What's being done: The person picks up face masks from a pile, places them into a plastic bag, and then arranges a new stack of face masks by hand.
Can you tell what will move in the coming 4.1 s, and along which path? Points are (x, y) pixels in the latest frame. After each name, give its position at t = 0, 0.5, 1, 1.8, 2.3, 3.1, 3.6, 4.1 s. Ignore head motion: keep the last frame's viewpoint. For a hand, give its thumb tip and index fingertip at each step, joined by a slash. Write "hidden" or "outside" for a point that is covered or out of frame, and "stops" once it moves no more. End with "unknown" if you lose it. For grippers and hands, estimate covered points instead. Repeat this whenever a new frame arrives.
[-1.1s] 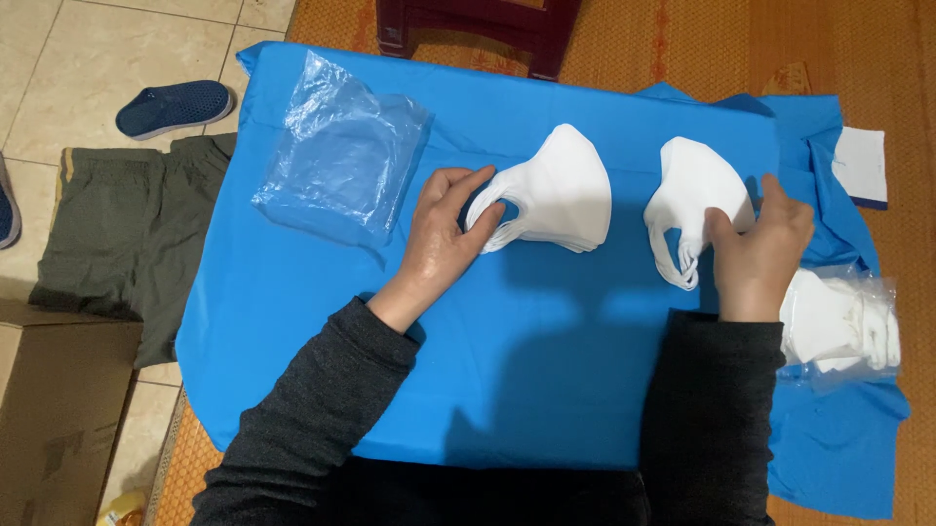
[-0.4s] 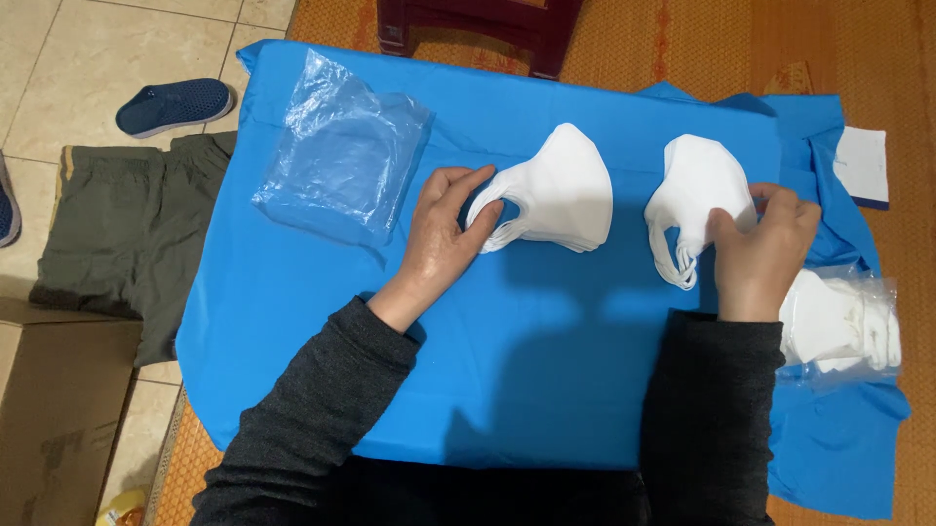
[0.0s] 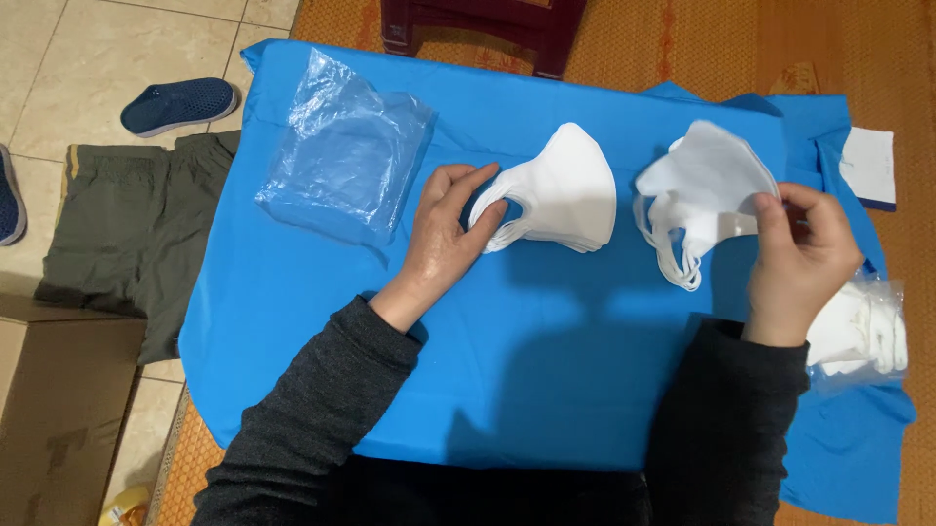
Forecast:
white folded face mask: (711, 178) (606, 214) (571, 180) stops
left hand: (499, 204)/(494, 166) (548, 266)/(541, 186) (496, 200)/(503, 161) (491, 206)/(499, 175) (504, 207)/(498, 168) stops
right hand: (764, 196)/(774, 193) (662, 223)/(669, 214) (623, 203)/(635, 166) (609, 208)/(598, 185) (725, 203)/(745, 170) (707, 217)/(768, 177) (706, 220)/(761, 186) (767, 200)/(772, 191)

